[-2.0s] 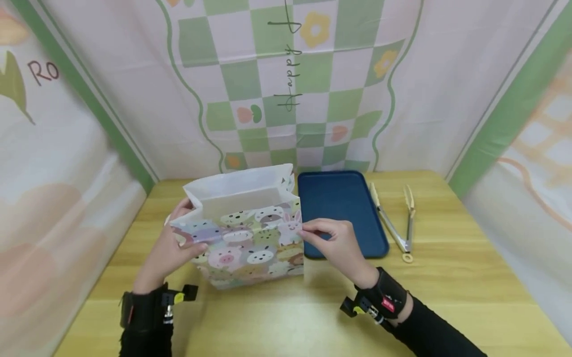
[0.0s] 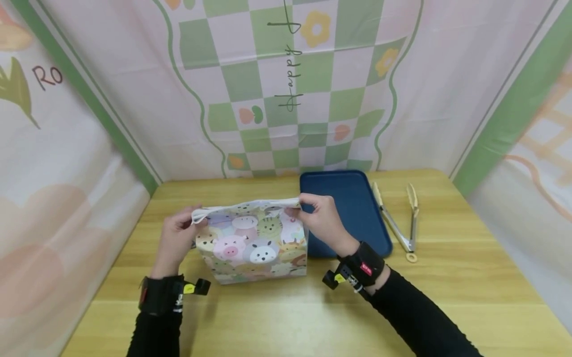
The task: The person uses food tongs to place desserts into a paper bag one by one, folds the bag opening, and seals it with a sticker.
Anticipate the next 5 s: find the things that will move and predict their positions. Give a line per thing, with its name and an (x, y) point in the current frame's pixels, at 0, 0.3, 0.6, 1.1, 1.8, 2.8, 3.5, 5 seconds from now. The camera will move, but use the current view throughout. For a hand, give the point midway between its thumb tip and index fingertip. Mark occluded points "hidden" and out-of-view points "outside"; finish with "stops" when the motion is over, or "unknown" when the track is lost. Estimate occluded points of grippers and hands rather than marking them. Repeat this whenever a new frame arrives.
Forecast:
animal-print paper bag: (253, 241) (253, 241) (252, 240) (253, 241) (257, 241) (249, 228) stops
roll of blue and white stickers: (184, 219) hidden hidden hidden hidden (181, 228) (183, 258) (195, 299)
left hand: (215, 217) (211, 223) (206, 222) (213, 220) (224, 244) (188, 235) (190, 264) (205, 311)
right hand: (296, 212) (296, 210) (301, 210) (300, 206) (301, 228) (302, 260) (241, 292) (209, 302)

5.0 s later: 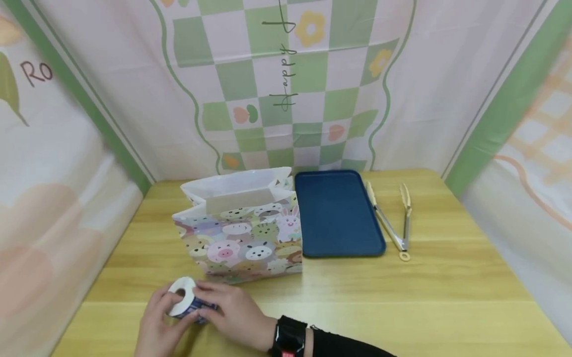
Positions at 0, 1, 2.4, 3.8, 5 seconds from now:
roll of blue and white stickers: (189, 300) (191, 307) (202, 293) stops
left hand: (199, 313) (200, 315) (205, 299) (208, 294) (205, 286)
right hand: (202, 304) (199, 307) (209, 286) (213, 287) (217, 301)

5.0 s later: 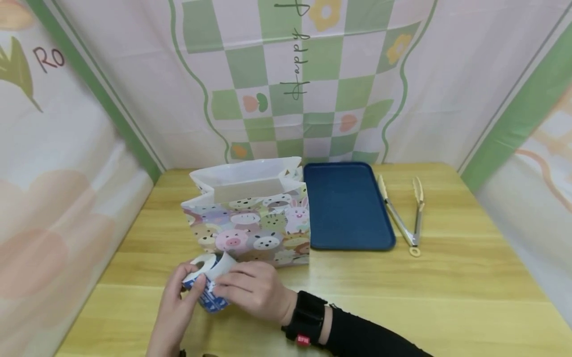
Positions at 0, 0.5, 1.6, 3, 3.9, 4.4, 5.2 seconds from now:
animal-print paper bag: (252, 216) (252, 216) (252, 216) (252, 216) (255, 224) stops
roll of blue and white stickers: (207, 283) (208, 281) (202, 276) (162, 260) (153, 255) stops
blue and white sticker: hidden hidden (220, 282) (338, 149) (286, 181) hidden hidden
left hand: (212, 274) (213, 272) (205, 270) (166, 258) (221, 204) (218, 206) (214, 204)
right hand: (224, 290) (229, 290) (228, 298) (355, 158) (297, 194) (299, 195) (310, 199)

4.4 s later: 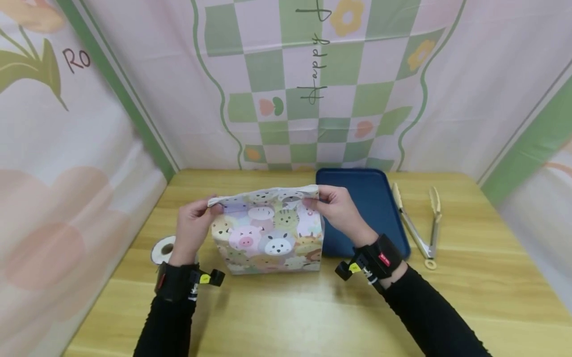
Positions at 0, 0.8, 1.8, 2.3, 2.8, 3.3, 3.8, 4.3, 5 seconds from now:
blue and white sticker: hidden hidden (307, 200) (292, 230) (271, 238) (271, 241) (271, 239) (270, 237) (269, 233)
left hand: (230, 207) (226, 205) (253, 234) stops
right hand: (312, 200) (323, 205) (325, 222) (306, 224) (276, 229) (273, 230) (271, 227) (274, 206) (275, 247)

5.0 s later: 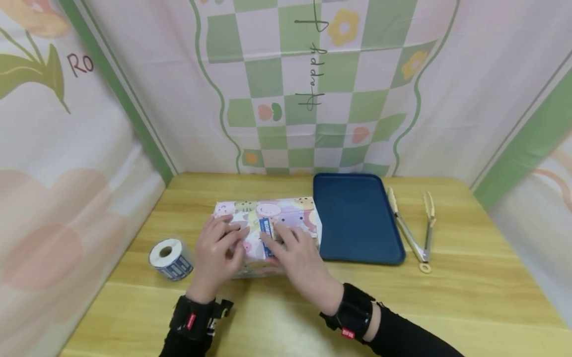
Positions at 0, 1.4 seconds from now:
animal-print paper bag: (267, 237) (264, 217)
blue and white sticker: (267, 236) (264, 215)
left hand: (254, 239) (237, 208)
right hand: (273, 250) (309, 211)

